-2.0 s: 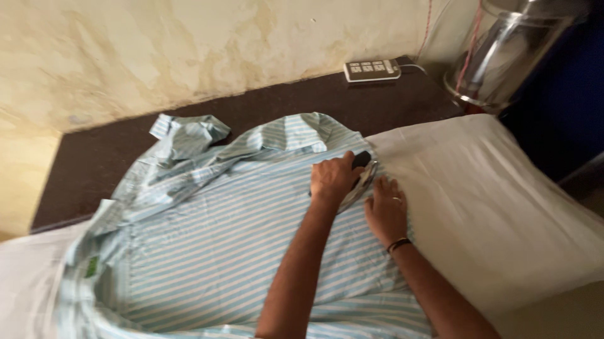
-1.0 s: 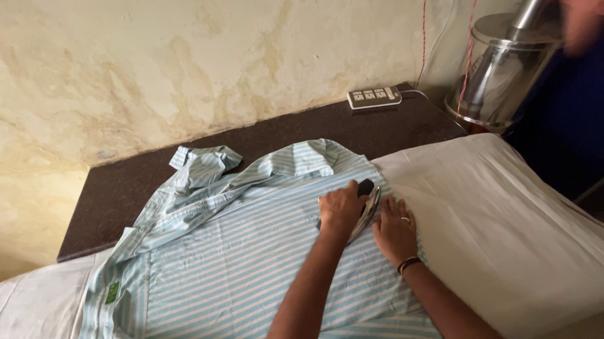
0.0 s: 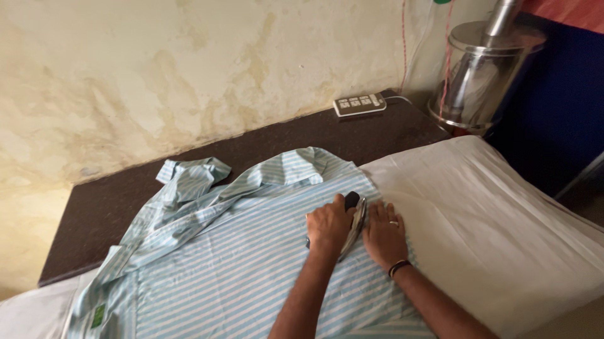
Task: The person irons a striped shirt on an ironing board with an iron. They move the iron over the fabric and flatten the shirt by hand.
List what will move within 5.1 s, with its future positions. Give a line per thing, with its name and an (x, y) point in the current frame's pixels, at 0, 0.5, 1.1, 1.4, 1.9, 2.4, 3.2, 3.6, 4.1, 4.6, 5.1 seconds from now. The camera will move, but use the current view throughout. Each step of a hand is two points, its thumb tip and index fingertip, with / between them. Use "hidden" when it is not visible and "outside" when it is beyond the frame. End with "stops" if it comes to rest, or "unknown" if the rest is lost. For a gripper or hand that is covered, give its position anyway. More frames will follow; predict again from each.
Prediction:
steel iron with black handle: (345, 222) (351, 212) (344, 226) (340, 239) (361, 291) (367, 283) (372, 284) (375, 274) (374, 298) (376, 301) (374, 268)
left hand: (356, 209)/(340, 209) (360, 198)/(344, 197) (355, 211)/(339, 211) (352, 225)/(336, 223) (379, 279)/(359, 273) (385, 269)/(365, 269) (391, 273)/(371, 272) (394, 262)/(375, 261) (394, 289)/(370, 287) (396, 290)/(373, 287) (394, 258)/(373, 254)
right hand: (367, 225)/(374, 204) (368, 224)/(374, 202) (372, 233)/(381, 210) (388, 249)/(397, 226) (396, 257)/(402, 233) (397, 256)/(400, 232) (407, 278)/(405, 249) (407, 280)/(408, 250) (409, 276)/(410, 247) (413, 276)/(411, 248) (416, 286)/(415, 256)

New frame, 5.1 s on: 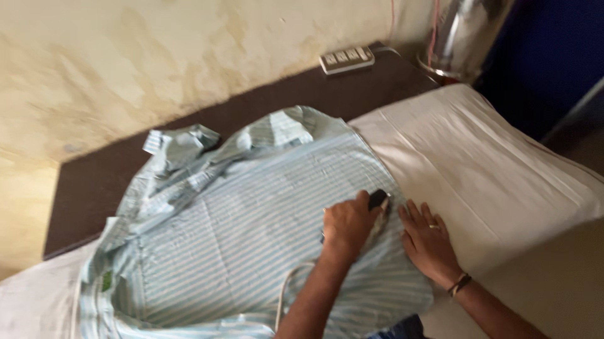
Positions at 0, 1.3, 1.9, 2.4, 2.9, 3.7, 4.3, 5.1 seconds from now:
steel iron with black handle: (364, 219) (370, 251) (373, 246) (373, 245) (369, 252) (373, 256) (383, 228) (385, 223)
left hand: (383, 209)/(363, 207) (388, 242)/(368, 236) (396, 239)/(372, 233) (398, 237)/(372, 233) (390, 245)/(369, 237) (393, 248)/(370, 242) (399, 216)/(379, 212) (402, 215)/(382, 211)
right hand: (405, 235)/(403, 207) (408, 250)/(416, 215) (413, 244)/(411, 213) (413, 244)/(410, 214) (408, 244)/(414, 210) (414, 242)/(421, 209) (414, 241)/(422, 206) (417, 245)/(424, 208)

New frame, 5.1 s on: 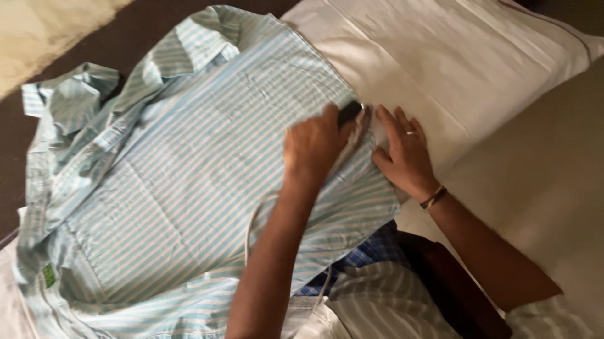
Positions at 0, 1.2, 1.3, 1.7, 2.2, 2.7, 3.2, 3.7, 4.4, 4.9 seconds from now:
steel iron with black handle: (338, 137) (313, 117) (309, 98) (308, 147) (291, 89) (288, 90) (283, 90) (271, 67) (267, 70) (248, 99)
left hand: (357, 123)/(332, 123) (328, 93)/(306, 102) (325, 73)/(302, 80) (318, 128)/(298, 127) (297, 65)/(280, 64) (295, 66)/(277, 70) (287, 68)/(269, 69) (274, 45)/(257, 46) (274, 52)/(256, 51) (252, 78)/(234, 76)
right hand: (379, 150)/(383, 106) (370, 153)/(360, 125) (371, 151)/(360, 124) (365, 144)/(355, 117) (356, 123)/(347, 96) (331, 112)/(321, 89) (326, 112)/(323, 83) stops

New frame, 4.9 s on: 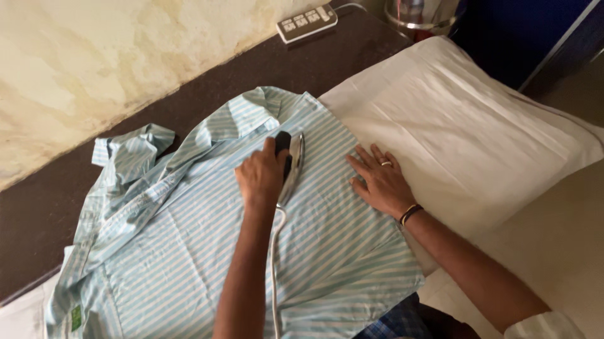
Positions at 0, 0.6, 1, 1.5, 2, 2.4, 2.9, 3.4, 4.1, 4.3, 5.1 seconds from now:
steel iron with black handle: (281, 169) (291, 208) (301, 153) (317, 219) (321, 176) (328, 192) (317, 236) (256, 219) (244, 229) (242, 227) (305, 258)
left hand: (287, 152)/(271, 150) (301, 192)/(284, 186) (308, 135)/(293, 135) (327, 205)/(310, 202) (329, 157)/(313, 155) (339, 177)/(323, 172) (329, 222)/(313, 214) (263, 204)/(242, 201) (251, 212)/(231, 211) (248, 210)/(228, 210) (318, 253)/(304, 241)
right hand: (353, 182)/(349, 156) (352, 183)/(348, 157) (351, 182)/(347, 158) (353, 180)/(348, 154) (359, 174)/(353, 153) (365, 169)/(359, 158) (362, 172)/(359, 161) (364, 171)/(363, 161) (287, 291)/(285, 285) (300, 280)/(301, 275) (396, 235)/(398, 228)

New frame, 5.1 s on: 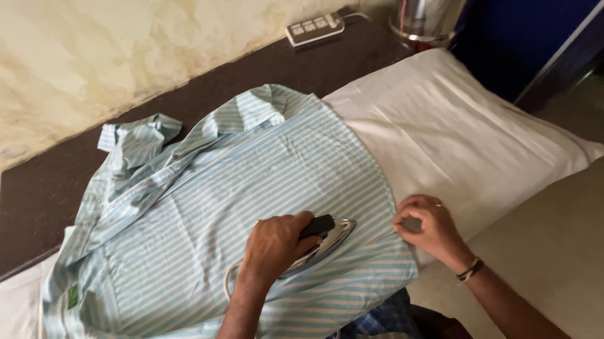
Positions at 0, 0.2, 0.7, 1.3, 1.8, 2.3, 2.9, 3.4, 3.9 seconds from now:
steel iron with black handle: (310, 241) (322, 234) (344, 208) (347, 188) (339, 198) (331, 176) (322, 179) (306, 163) (294, 176)
left hand: (323, 238)/(310, 225) (336, 230)/(321, 216) (354, 202)/(336, 194) (355, 181)/(338, 169) (298, 232)/(291, 200) (273, 218)/(258, 192) (272, 219)/(257, 194) (263, 216)/(248, 192) (157, 218)/(139, 210)
right hand: (396, 229)/(399, 223) (402, 226)/(406, 218) (403, 227)/(408, 217) (402, 225)/(408, 215) (331, 220)/(355, 174) (328, 195)/(346, 153) (331, 181)/(333, 151) (313, 170)/(313, 141) (301, 182)/(303, 156)

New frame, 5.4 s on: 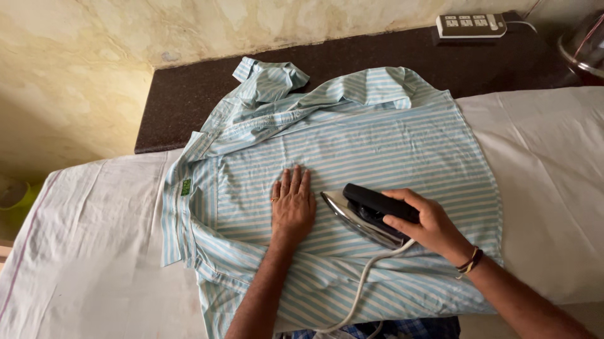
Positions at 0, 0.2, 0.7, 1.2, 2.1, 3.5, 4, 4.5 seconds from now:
steel iron with black handle: (370, 215) (369, 173) (384, 232) (362, 241) (312, 241) (305, 214) (273, 198) (240, 190)
left hand: (310, 193)/(304, 170) (309, 193)/(302, 169) (296, 184)/(291, 166) (303, 190)/(302, 169) (298, 189)/(302, 166) (292, 250)/(263, 236) (262, 242)/(256, 237) (262, 245)/(252, 237)
right hand: (384, 219)/(381, 194) (376, 178)/(378, 156) (405, 238)/(394, 210) (384, 245)/(367, 220) (320, 248)/(301, 224) (317, 217)/(307, 189) (281, 199)/(273, 174) (247, 193)/(242, 166)

